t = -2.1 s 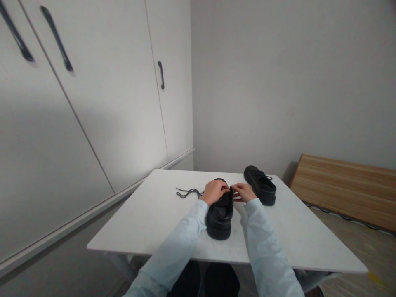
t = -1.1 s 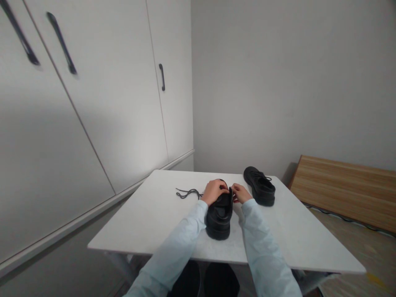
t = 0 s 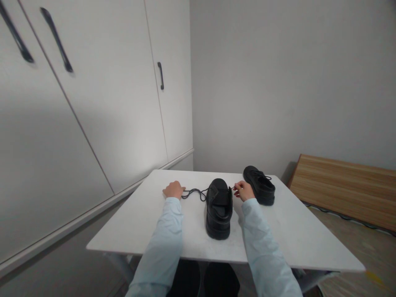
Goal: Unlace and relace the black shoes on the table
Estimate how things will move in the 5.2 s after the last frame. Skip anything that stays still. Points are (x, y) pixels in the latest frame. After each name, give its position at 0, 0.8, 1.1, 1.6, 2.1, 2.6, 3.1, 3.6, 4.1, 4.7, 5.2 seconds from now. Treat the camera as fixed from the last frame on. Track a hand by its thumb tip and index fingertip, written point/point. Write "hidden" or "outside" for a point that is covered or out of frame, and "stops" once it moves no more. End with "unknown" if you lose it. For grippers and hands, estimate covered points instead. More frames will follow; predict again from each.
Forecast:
black shoelace: (196, 191) (198, 192) (201, 193) (192, 192) (192, 192) (192, 192) (192, 191) (192, 191) (191, 191) (217, 178) (213, 174)
left hand: (184, 187)/(178, 187) (190, 178)/(190, 180) (207, 178)/(206, 177) (222, 183)/(222, 182) (224, 185)/(225, 184) (226, 186)/(225, 186) (226, 185)/(226, 185) (223, 184)/(223, 184) (223, 185)/(222, 184) (220, 178)/(219, 179) (216, 157)/(213, 157)
right hand: (234, 184)/(236, 188) (238, 175)/(238, 180) (233, 176)/(233, 180) (229, 179)/(228, 182) (228, 180)/(227, 183) (225, 180)/(225, 183) (224, 180)/(224, 183) (215, 194)/(217, 183) (216, 195)/(215, 185) (217, 196)/(219, 179) (217, 196)/(222, 180)

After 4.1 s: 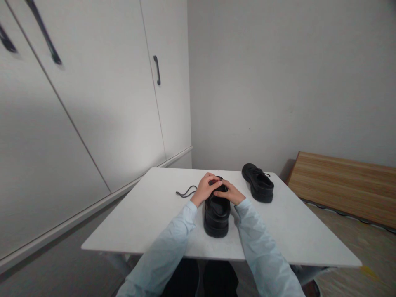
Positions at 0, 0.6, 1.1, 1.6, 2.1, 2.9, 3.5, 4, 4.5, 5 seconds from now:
black shoelace: (189, 189) (215, 176) (211, 171) (220, 157) (217, 145) (217, 146) (199, 185) (198, 196) stops
left hand: (222, 182)/(220, 182) (218, 176)/(217, 177) (214, 154)/(211, 155) (219, 130)/(216, 131) (219, 103)/(217, 103) (219, 102)/(217, 102) (200, 152)/(199, 152) (206, 177)/(204, 178) (206, 185)/(206, 186) (208, 187)/(208, 187)
right hand: (214, 193)/(214, 182) (216, 194)/(217, 176) (215, 194)/(221, 178) (215, 193)/(224, 173) (214, 194)/(224, 174) (213, 193)/(224, 174) (214, 191)/(223, 171) (216, 187)/(214, 186) stops

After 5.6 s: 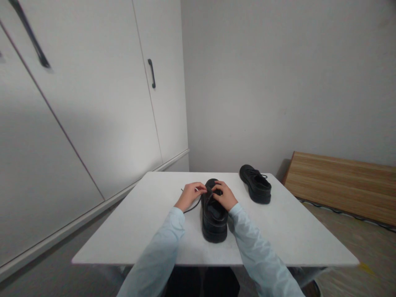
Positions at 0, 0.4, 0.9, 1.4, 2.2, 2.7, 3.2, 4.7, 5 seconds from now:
black shoelace: (198, 202) (198, 202) (211, 192) (221, 184) (228, 182) (228, 183) (230, 184) (228, 190) (227, 190)
left hand: (207, 190)/(206, 191) (207, 190)/(206, 191) (213, 198)/(213, 186) (213, 197)/(211, 183) (211, 196)/(208, 182) (213, 200)/(210, 181) (211, 199)/(209, 182) (217, 197)/(222, 191) (215, 194)/(219, 194)
right hand: (212, 194)/(210, 192) (212, 194)/(211, 193) (215, 190)/(214, 192) (225, 180)/(225, 181) (253, 172)/(253, 175) (252, 172)/(252, 175) (266, 174)/(266, 177) (226, 184)/(230, 189) (226, 187)/(228, 191)

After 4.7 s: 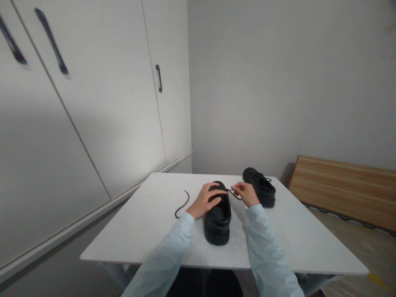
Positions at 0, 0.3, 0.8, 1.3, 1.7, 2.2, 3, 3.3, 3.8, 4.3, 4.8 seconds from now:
black shoelace: (231, 192) (231, 193) (227, 193) (226, 193) (225, 193) (223, 193) (213, 185) (204, 187) (203, 189) (203, 190) (207, 194)
left hand: (221, 199)/(226, 193) (219, 196)/(223, 196) (219, 197)/(222, 198) (219, 196)/(223, 191) (220, 196)/(222, 193) (221, 198)/(222, 196) (209, 182)/(210, 185) (196, 177)/(197, 180) (189, 173)/(189, 177) (193, 174)/(194, 176) (211, 191)/(211, 191)
right hand: (230, 186)/(233, 191) (229, 189)/(232, 194) (226, 190)/(229, 194) (225, 190)/(228, 194) (224, 189)/(224, 192) (223, 191)/(221, 193) (218, 201)/(219, 185) (219, 202)/(219, 185) (219, 201)/(219, 186) (219, 201)/(219, 186) (218, 198)/(218, 190)

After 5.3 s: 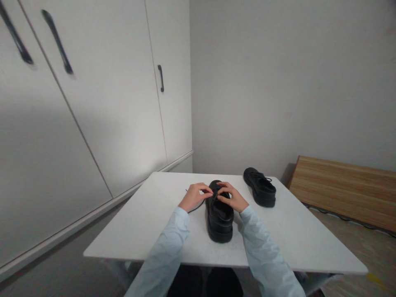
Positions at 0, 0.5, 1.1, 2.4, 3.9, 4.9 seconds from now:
black shoelace: (210, 194) (213, 193) (217, 193) (233, 199) (202, 202) (218, 192)
left hand: (213, 194)/(213, 194) (215, 195)/(214, 188) (217, 203)/(215, 182) (217, 203)/(214, 185) (185, 192)/(185, 193) (215, 190)/(214, 189)
right hand: (217, 197)/(217, 197) (216, 197)/(216, 198) (218, 194)/(220, 198) (236, 182)/(235, 188) (229, 185)/(228, 186) (221, 188)/(219, 187)

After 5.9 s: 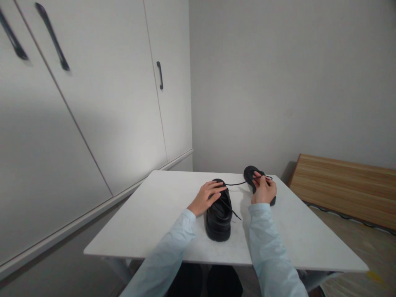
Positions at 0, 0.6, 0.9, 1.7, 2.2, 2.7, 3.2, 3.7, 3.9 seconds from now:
black shoelace: (234, 185) (230, 191) (231, 191) (230, 193) (231, 194) (230, 194) (228, 195) (226, 192) (224, 192)
left hand: (220, 194)/(227, 188) (219, 190)/(225, 191) (218, 190)/(225, 191) (218, 188)/(222, 191) (223, 190)/(223, 191) (224, 189)/(223, 192) (223, 189)/(223, 192) (223, 188)/(223, 189) (220, 184)/(220, 184)
right hand: (264, 175)/(264, 178) (232, 185)/(230, 187) (231, 187)/(229, 189) (229, 189)/(228, 190) (229, 189)/(227, 190) (230, 188)/(228, 188) (231, 189)/(226, 189) (229, 183)/(225, 183) (223, 185)/(221, 182)

